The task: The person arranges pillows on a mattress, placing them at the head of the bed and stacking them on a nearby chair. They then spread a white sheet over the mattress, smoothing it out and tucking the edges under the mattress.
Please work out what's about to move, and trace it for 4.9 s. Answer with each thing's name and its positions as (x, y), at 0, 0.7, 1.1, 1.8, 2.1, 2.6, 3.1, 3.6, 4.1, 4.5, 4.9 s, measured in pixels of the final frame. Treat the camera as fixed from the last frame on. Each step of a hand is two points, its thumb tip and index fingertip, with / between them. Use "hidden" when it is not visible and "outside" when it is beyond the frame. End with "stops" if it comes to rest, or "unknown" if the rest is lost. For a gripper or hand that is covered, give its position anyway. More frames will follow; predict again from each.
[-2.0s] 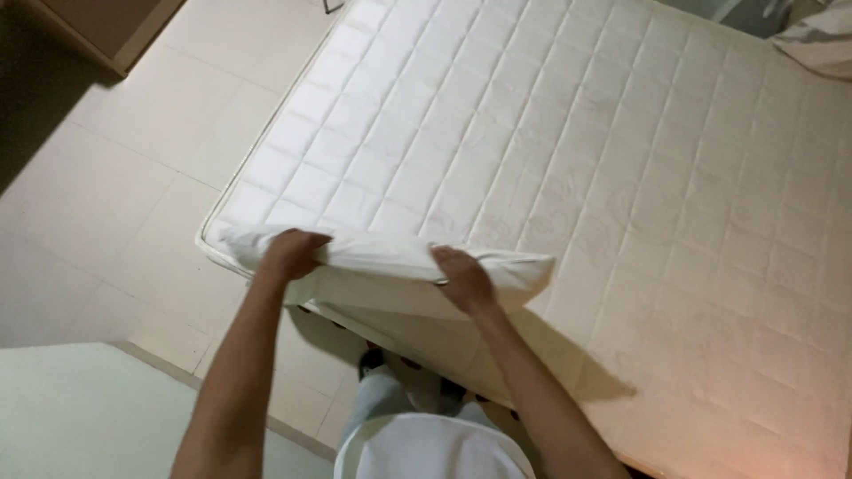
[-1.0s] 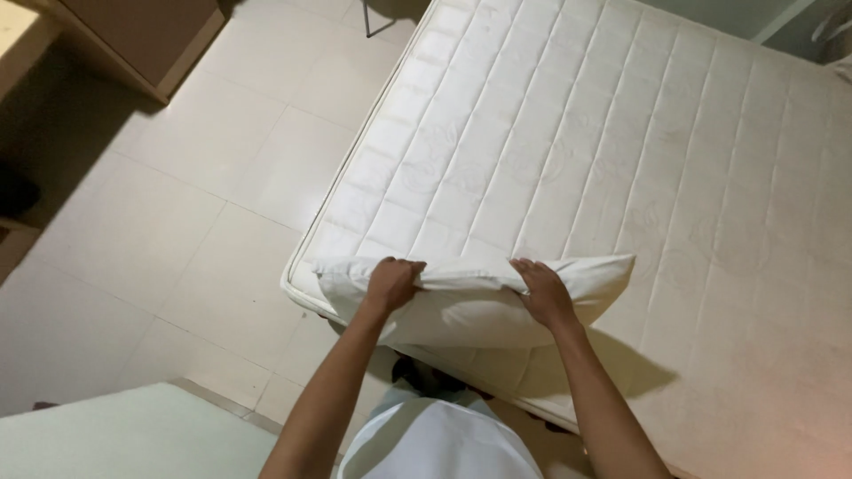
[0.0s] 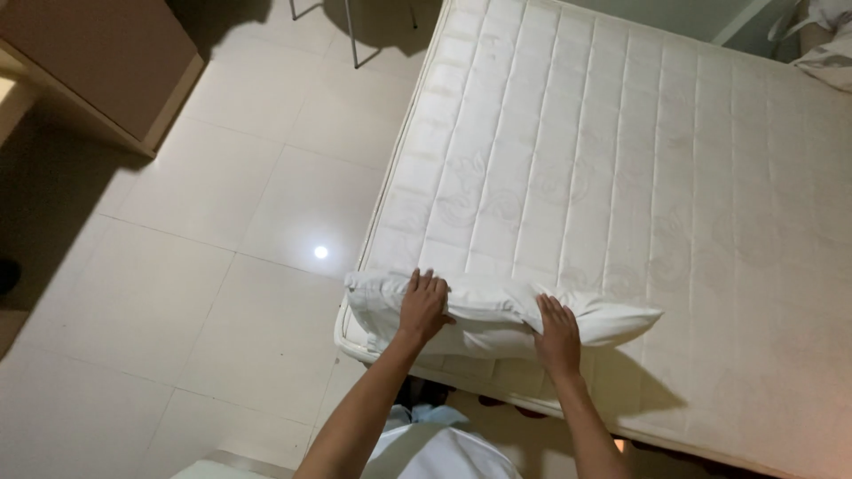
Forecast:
white pillow: (493, 315) (454, 280) (460, 284) (416, 228) (387, 201) (344, 99) outside outside outside outside outside
left hand: (454, 325)/(442, 285) (412, 266)/(415, 227) (409, 269)/(415, 222) (358, 171)/(366, 152) (323, 127)/(332, 113) (265, 20)/(272, 5) outside outside outside outside outside
right hand: (539, 327)/(540, 294) (489, 284)/(501, 253) (488, 287)/(503, 256) (418, 216)/(430, 188) (372, 161)/(382, 135) (319, 33)/(323, 11) outside outside outside outside outside

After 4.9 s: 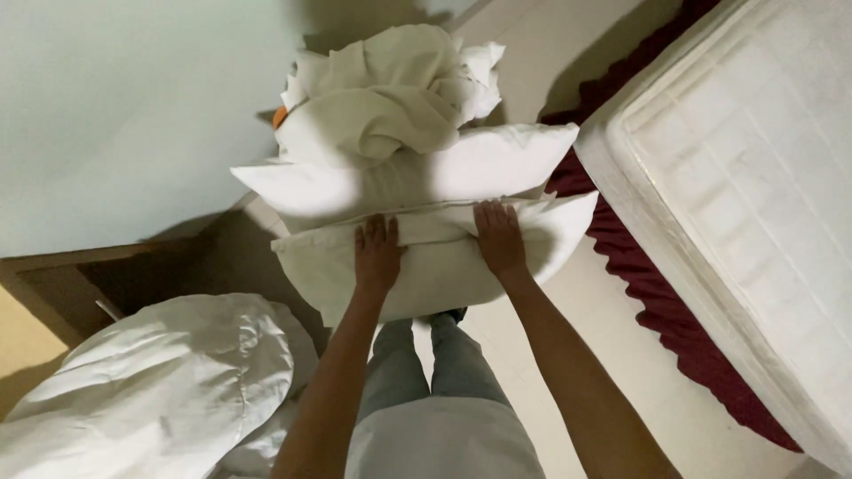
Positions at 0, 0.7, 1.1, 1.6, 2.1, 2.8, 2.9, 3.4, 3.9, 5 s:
white pillow: (437, 259) (443, 265) (432, 279) (432, 279) (432, 279) (432, 279) (432, 279) (432, 279) (432, 279) hidden
left hand: (406, 244)/(392, 214) (417, 265)/(405, 227) (506, 281)/(506, 240) (682, 437)/(720, 409) outside outside outside outside (817, 312)/(827, 263) (841, 37)/outside
right hand: (477, 231)/(481, 200) (484, 253)/(481, 218) (537, 280)/(550, 242) outside outside outside outside outside outside outside

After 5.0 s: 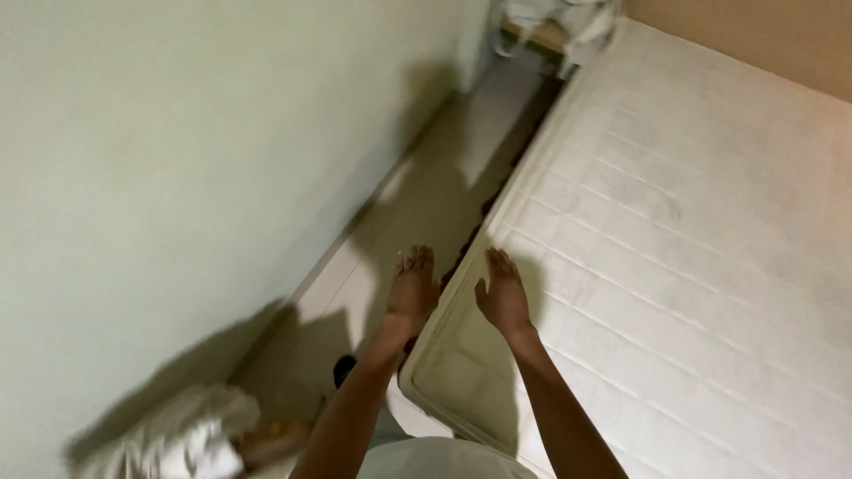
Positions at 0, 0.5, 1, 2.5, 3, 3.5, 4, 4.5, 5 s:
white quilted sheet: (566, 19) (566, 19) (566, 19) (566, 19) (566, 19) (566, 19) (597, 5) (584, 18) (596, 23)
left hand: (435, 285)/(427, 248) (433, 218)/(438, 189) (462, 163)/(470, 138) (565, 8)/outside outside outside outside outside (630, 8)/outside
right hand: (482, 281)/(490, 251) (464, 239)/(481, 217) (481, 186)/(503, 167) (585, 13)/(600, 4) outside outside outside outside (660, 0)/outside

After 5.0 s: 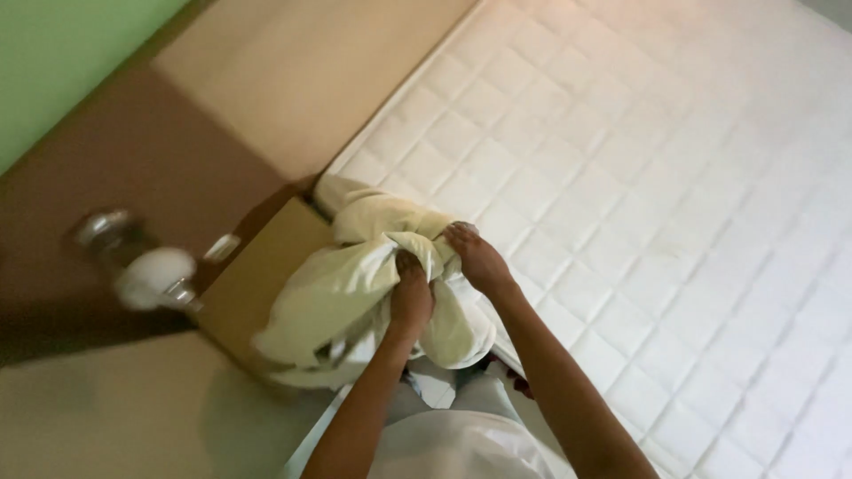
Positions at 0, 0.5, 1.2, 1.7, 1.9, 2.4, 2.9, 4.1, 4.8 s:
white quilted sheet: (379, 286) (480, 286) (498, 293) (500, 286) (510, 292) (538, 310) (527, 310) (530, 290) (522, 303)
left hand: (433, 281)/(409, 252) (642, 337)/(638, 299) (528, 321)/(524, 281) (484, 325)/(483, 291) (496, 316)/(501, 292) (748, 414)/(767, 397) (672, 398)/(689, 362) (657, 366)/(657, 359) (597, 343)/(604, 315)
right hand: (463, 252)/(445, 230) (715, 345)/(716, 305) (586, 338)/(582, 304) (525, 326)/(526, 300) (548, 331)/(547, 303) (786, 452)/(802, 431) (741, 435)/(752, 404) (704, 403)/(702, 383) (632, 366)/(652, 351)

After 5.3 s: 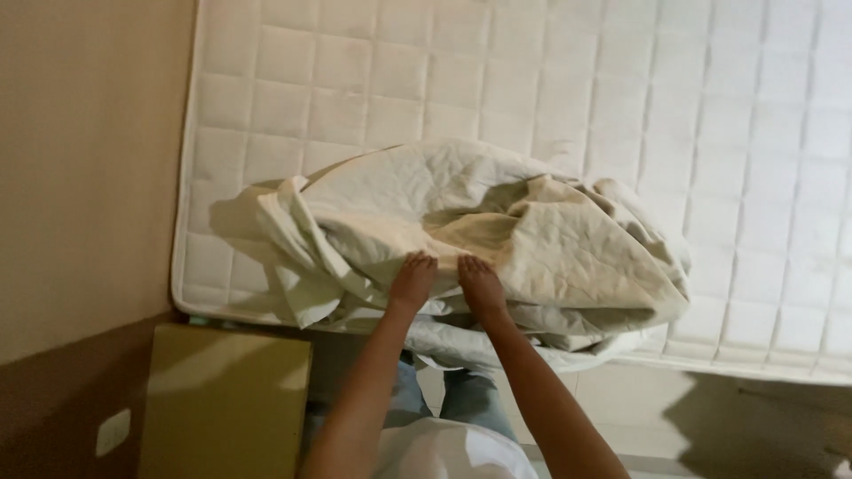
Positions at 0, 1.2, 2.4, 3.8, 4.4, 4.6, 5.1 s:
white quilted sheet: (473, 246) (420, 250) (572, 269) (489, 229) (474, 259) (492, 259) (483, 276)
left hand: (428, 273)/(432, 258) (401, 255)/(398, 218) (706, 189)/(710, 153) (459, 291)/(459, 289) (425, 331)/(421, 308) (483, 309)/(474, 281) (605, 295)/(604, 260)
right hand: (463, 281)/(461, 256) (421, 265)/(433, 222) (771, 200)/(786, 180) (505, 306)/(496, 279) (461, 344)/(449, 318) (512, 334)/(508, 306) (621, 312)/(639, 281)

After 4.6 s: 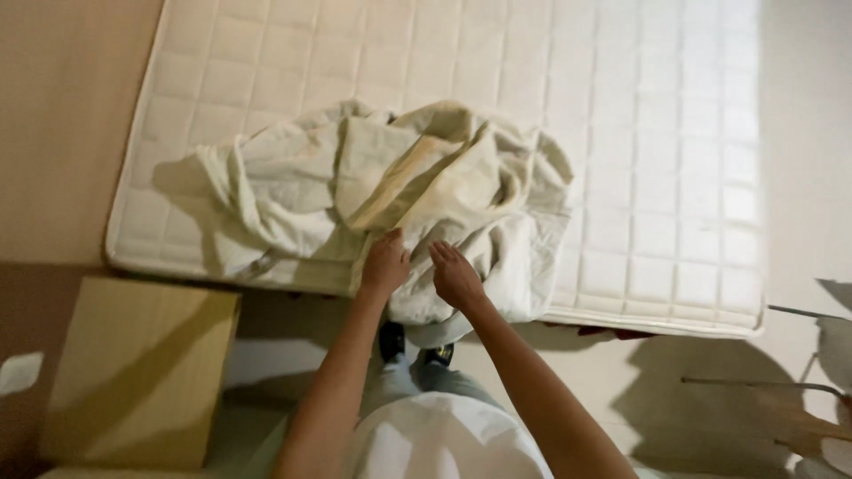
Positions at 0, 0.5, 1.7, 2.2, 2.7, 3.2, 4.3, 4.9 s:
white quilted sheet: (406, 200) (400, 215) (448, 209) (565, 159) (517, 163) (486, 159) (557, 182) (525, 204)
left hand: (408, 250)/(398, 227) (508, 218)/(503, 190) (524, 188)/(516, 177) (649, 74)/(630, 56) (605, 179)/(588, 157) (562, 258)/(548, 229) (714, 213)/(708, 212) (623, 279)/(603, 259)
right hand: (436, 268)/(430, 244) (526, 234)/(537, 205) (572, 153)/(564, 150) (720, 38)/(720, 37) (609, 177)/(616, 151) (587, 227)/(578, 213) (709, 191)/(698, 183) (693, 273)/(679, 256)

